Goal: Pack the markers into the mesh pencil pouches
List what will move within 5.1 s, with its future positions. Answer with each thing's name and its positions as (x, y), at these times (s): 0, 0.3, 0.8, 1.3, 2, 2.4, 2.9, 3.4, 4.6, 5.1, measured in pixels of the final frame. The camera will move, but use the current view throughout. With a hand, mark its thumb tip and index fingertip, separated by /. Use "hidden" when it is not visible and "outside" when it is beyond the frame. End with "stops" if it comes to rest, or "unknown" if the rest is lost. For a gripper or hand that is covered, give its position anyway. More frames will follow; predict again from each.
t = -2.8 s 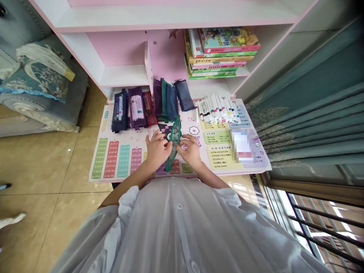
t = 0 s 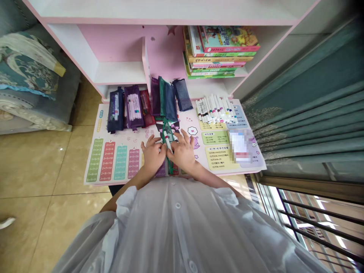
white marker: hidden hidden hidden (178, 111) (176, 126) (170, 142) (170, 141) hidden hidden hidden
white marker with brown band: hidden hidden hidden hidden hidden hidden hidden (198, 109) (183, 124) (169, 138)
right hand: (168, 147)/(170, 151) (167, 148)/(169, 149) (184, 118)/(182, 119) (178, 115)/(182, 113) (177, 138)/(179, 141) (171, 150)/(172, 152) (170, 149)/(172, 151) (202, 117)/(202, 116) (186, 136)/(186, 140) (174, 149)/(176, 153)

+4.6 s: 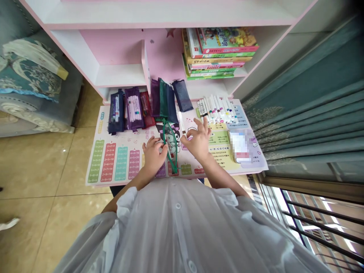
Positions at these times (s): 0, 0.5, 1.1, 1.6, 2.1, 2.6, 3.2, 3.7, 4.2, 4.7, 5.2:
white marker with brown band: (182, 125) (169, 139) (169, 141) (171, 147) hidden hidden hidden hidden hidden hidden hidden
white marker with black band: hidden hidden hidden (201, 110) (201, 110) (201, 110) (199, 111) (175, 132) (170, 141) (170, 143) (170, 144)
right hand: (185, 137)/(186, 141) (173, 150)/(176, 154) (170, 151)/(172, 150) (177, 140)/(178, 141) (203, 116)/(208, 117) (201, 116)/(206, 119) (200, 120)/(201, 122) (181, 144)/(182, 148) (173, 150)/(175, 153) (172, 146)/(174, 148) (192, 119)/(196, 119)

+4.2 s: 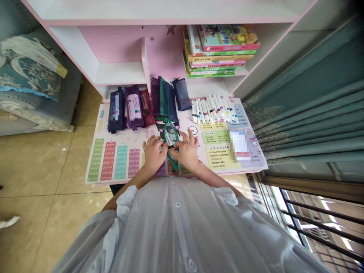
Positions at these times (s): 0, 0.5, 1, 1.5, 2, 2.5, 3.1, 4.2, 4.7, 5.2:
white marker: (194, 111) (194, 111) (194, 111) (192, 109) (193, 115) (171, 137) (170, 139) (169, 142) hidden hidden
right hand: (173, 148)/(175, 152) (172, 145)/(174, 147) (192, 118)/(196, 117) (191, 118)/(195, 118) (193, 126)/(193, 128) (176, 148)/(178, 152) (169, 151)/(172, 154) (200, 119)/(201, 116) (204, 115)/(205, 116) (201, 119)/(201, 122)

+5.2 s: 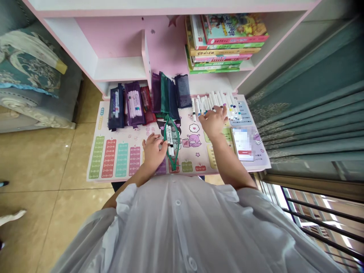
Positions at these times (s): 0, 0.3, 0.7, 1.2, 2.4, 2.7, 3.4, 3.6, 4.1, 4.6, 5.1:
white marker with teal band: (202, 108) (191, 125) (172, 135) (171, 138) (172, 138) hidden hidden hidden hidden hidden hidden
white marker with dark band: (193, 109) (193, 109) (193, 109) (193, 109) (193, 107) (197, 111) (173, 138) (171, 137) (171, 137) (172, 138) hidden
right hand: (203, 116)/(203, 119) (189, 133)/(190, 137) (174, 145)/(176, 150) (171, 147)/(174, 150) (195, 118)/(196, 119) (198, 122)/(198, 124) (178, 148)/(180, 152) (176, 147)/(177, 150) (172, 146)/(174, 147) (195, 121)/(197, 119) (197, 119)/(198, 120)

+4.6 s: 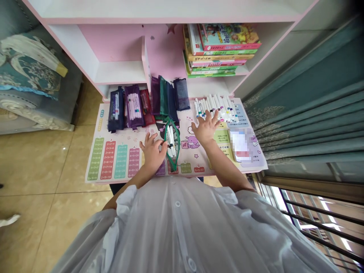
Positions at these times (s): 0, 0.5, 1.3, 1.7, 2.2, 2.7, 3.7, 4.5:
white marker with blue band: (196, 110) (196, 111) (171, 138) (170, 138) (170, 138) (170, 139) (170, 139) hidden
white marker with green band: hidden hidden (198, 109) (198, 109) (198, 109) (198, 109) (192, 115) (171, 137)
right hand: (194, 123)/(195, 121) (196, 121)/(197, 122) (175, 148)/(178, 153) (170, 149)/(173, 152) (169, 148)/(172, 147) (195, 121)/(198, 120) (194, 125)/(194, 127) (173, 149)/(175, 152)

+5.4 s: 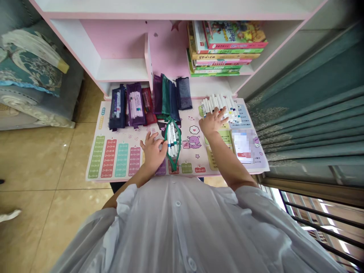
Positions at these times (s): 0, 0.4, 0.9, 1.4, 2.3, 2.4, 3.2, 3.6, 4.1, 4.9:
green mesh pencil pouch: (173, 143) (173, 142) (173, 143) (173, 142) (172, 149) (173, 150) (173, 146) stops
white marker with teal band: (204, 109) (202, 113) (178, 133) (173, 138) hidden hidden hidden hidden hidden hidden
left hand: (164, 142)/(165, 145) (165, 142)/(165, 145) (165, 142)/(165, 145) (165, 142)/(165, 146) (165, 144)/(167, 147) (166, 145)/(167, 147) (154, 153)/(153, 153) (153, 152)/(154, 153) (156, 153)/(154, 156) (153, 152)/(151, 153)
right hand: (205, 119)/(204, 118) (200, 121)/(202, 121) (182, 143)/(183, 146) (173, 146)/(176, 149) (179, 132)/(174, 131) (178, 133)/(175, 134) (187, 135)/(186, 136) (156, 157)/(160, 154) (161, 152)/(161, 156) (166, 149)/(166, 153)

